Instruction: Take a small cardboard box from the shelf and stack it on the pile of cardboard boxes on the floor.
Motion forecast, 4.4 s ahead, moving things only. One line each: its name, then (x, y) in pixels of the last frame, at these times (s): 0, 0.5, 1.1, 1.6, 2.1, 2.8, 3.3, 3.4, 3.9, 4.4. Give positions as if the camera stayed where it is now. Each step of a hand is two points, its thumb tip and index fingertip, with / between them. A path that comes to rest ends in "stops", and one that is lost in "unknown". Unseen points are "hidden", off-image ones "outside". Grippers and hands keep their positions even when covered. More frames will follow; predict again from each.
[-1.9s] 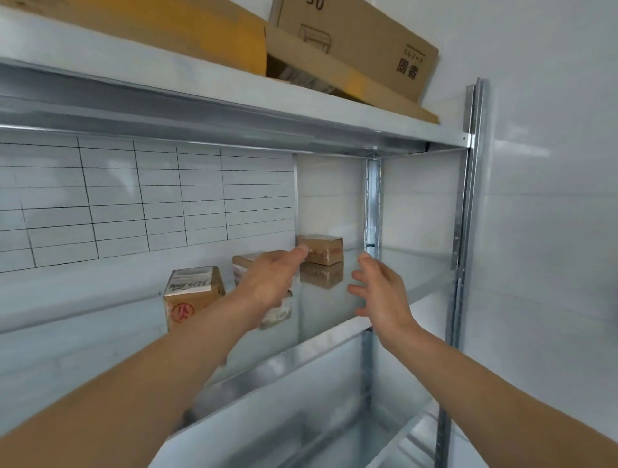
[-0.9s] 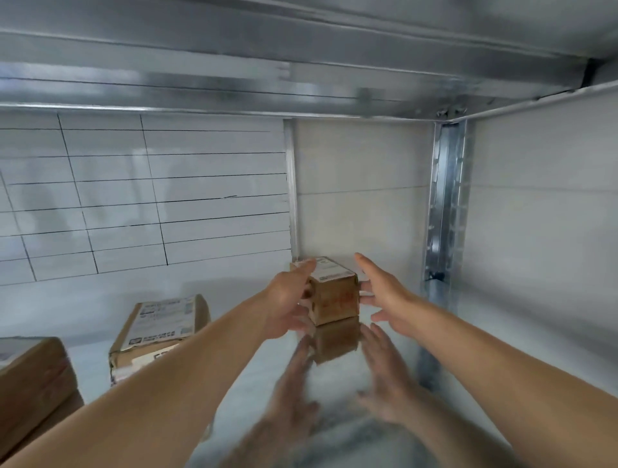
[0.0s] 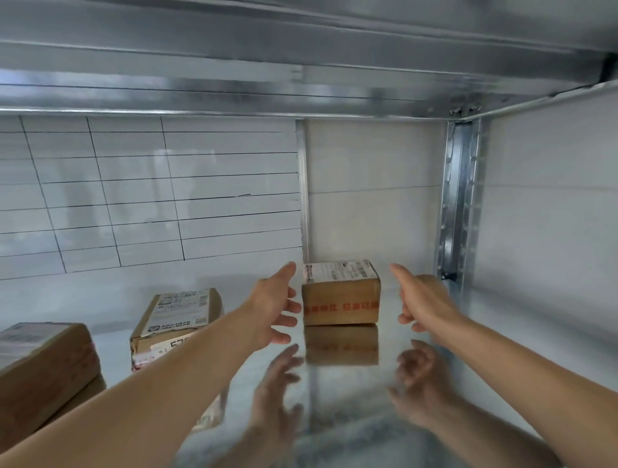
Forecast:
small cardboard box with white label and red-printed tape: (341, 292) (339, 297) (343, 314) (341, 309) (339, 305) (327, 300) (246, 339) (215, 362) outside hidden
left hand: (293, 267)/(299, 298) (298, 253)/(305, 278) (292, 280)/(295, 298) (300, 315)/(316, 304) (301, 285)/(302, 304) (274, 273)/(289, 296) (155, 311)/(192, 330) (114, 333)/(156, 350) outside unknown
right hand: (392, 263)/(399, 299) (373, 254)/(363, 275) (380, 273)/(379, 292) (380, 275)/(370, 293) (384, 272)/(371, 300) (370, 281)/(360, 292) (314, 293)/(296, 310) (297, 309)/(270, 331) (71, 370)/(69, 400) outside

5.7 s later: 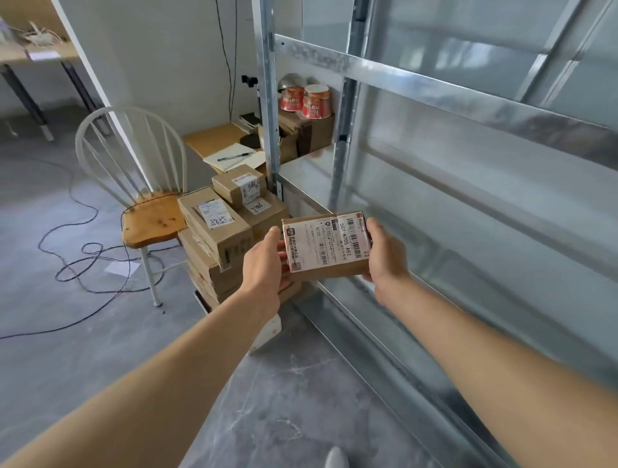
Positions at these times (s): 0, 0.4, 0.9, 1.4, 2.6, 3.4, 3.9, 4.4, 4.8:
small cardboard box with white label and red-printed tape: (326, 246) (293, 205) (266, 186) (254, 189) (259, 200) stops
small cardboard box with handwritten 7186: (238, 184) (238, 184) (238, 184) (238, 184) (228, 181) (224, 177) (222, 179) (226, 182) (233, 186)
left hand: (275, 228)/(296, 244) (267, 195)/(278, 206) (250, 185)/(256, 190) (244, 190)/(247, 195) (217, 171)/(221, 162) (236, 171)/(233, 167) (233, 169)/(240, 167) (238, 176)/(229, 163) (245, 166)/(231, 167)
right hand: (367, 218)/(345, 229) (312, 187)/(307, 201) (282, 184)/(280, 184) (267, 188)/(262, 185) (268, 191)/(277, 194) (272, 193)/(274, 192) stops

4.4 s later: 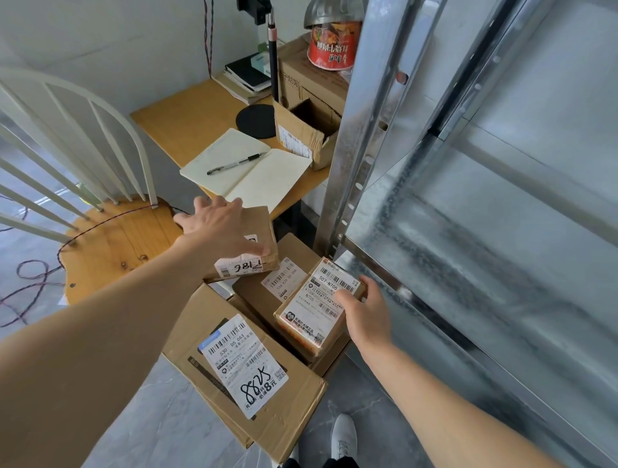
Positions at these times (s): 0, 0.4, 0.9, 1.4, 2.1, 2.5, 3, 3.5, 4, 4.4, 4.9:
small cardboard box with handwritten 7186: (238, 244) (254, 253) (275, 260) (276, 260) (279, 259) (283, 261) (283, 261) (283, 261) (283, 261) (283, 261) hidden
left hand: (269, 251)/(242, 212) (286, 238)/(246, 221) (291, 248)/(264, 237) (287, 248)/(266, 237) (283, 248)/(268, 229) unknown
right hand: (336, 291)/(351, 276) (337, 290)/(344, 280) (336, 291)/(341, 285) (336, 289)/(343, 286) (338, 288)/(348, 294) (367, 302)/(358, 313) (363, 312)/(354, 321) (361, 314)/(355, 325) (402, 314)/(399, 319) (566, 400)/(505, 378) unknown

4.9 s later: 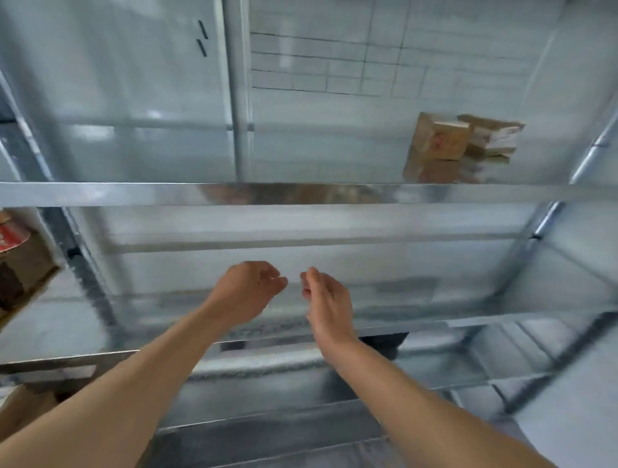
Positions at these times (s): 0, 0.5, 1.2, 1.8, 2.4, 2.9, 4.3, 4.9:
small cardboard box with handwritten 5686: (440, 137) (440, 137) (440, 137) (440, 137) (460, 124) (465, 132) (478, 186) (405, 305)
left hand: (284, 278)/(280, 280) (485, 190)/(475, 199) (456, 104)/(431, 109) (447, 110)/(425, 133) (452, 93)/(453, 117) (459, 90)/(451, 112) (443, 169)/(455, 183) (370, 311)/(382, 304)
right hand: (312, 267)/(307, 291) (499, 179)/(480, 191) (496, 120)/(491, 124) (494, 104)/(481, 122) (502, 101)/(483, 122) (506, 105)/(487, 122) (495, 169)/(496, 187) (411, 276)/(418, 297)

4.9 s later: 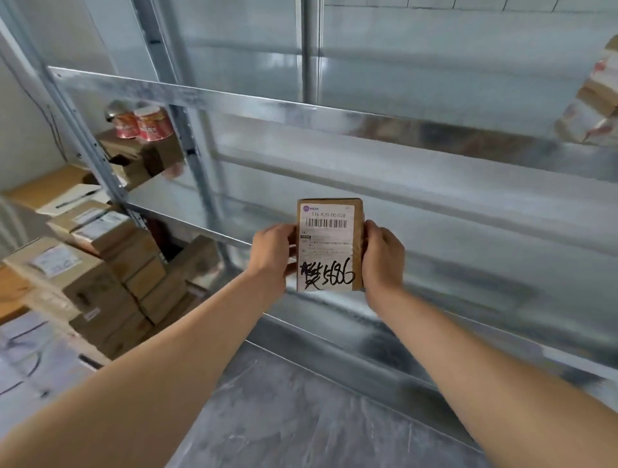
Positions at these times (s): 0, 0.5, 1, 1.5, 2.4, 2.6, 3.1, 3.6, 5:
small cardboard box with handwritten 5686: (329, 244) (205, 299) (90, 285) (31, 242) (6, 228) (6, 228) outside outside hidden
left hand: (292, 236)/(307, 234) (172, 296)/(178, 296) (68, 274)/(80, 278) (20, 239)/(25, 238) (16, 226)/(21, 227) (18, 225)/(23, 228) (26, 214)/(27, 221) (57, 184)/(61, 191) (490, 61)/(472, 93)
right hand: (366, 225)/(355, 246) (243, 280)/(235, 294) (130, 271)/(121, 285) (80, 238)/(71, 245) (47, 235)/(36, 243) (49, 236)/(36, 242) (57, 238)/(42, 245) (93, 223)/(90, 227) (560, 95)/(518, 111)

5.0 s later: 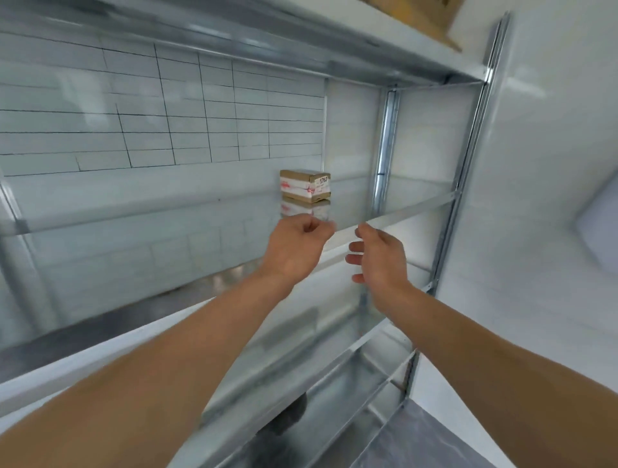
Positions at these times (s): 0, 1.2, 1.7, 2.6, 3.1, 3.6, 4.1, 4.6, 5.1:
small cardboard box with 5763 sticker: (305, 186) (319, 181) (314, 185) (332, 181) (334, 191) (331, 198) (332, 189) (288, 181) (178, 251)
left hand: (331, 221)/(330, 238) (312, 167)/(316, 176) (308, 175)/(302, 188) (313, 168)/(312, 174) (313, 174)/(304, 189) (313, 170)/(313, 193) (324, 180)/(319, 188) (295, 195)/(292, 185) (190, 263)/(174, 258)
right hand: (361, 225)/(350, 237) (331, 158)/(323, 176) (326, 157)/(320, 168) (358, 164)/(351, 182) (352, 166)/(348, 182) (349, 163)/(349, 178) (340, 174)/(331, 177) (314, 164)/(307, 180) (213, 200)/(195, 221)

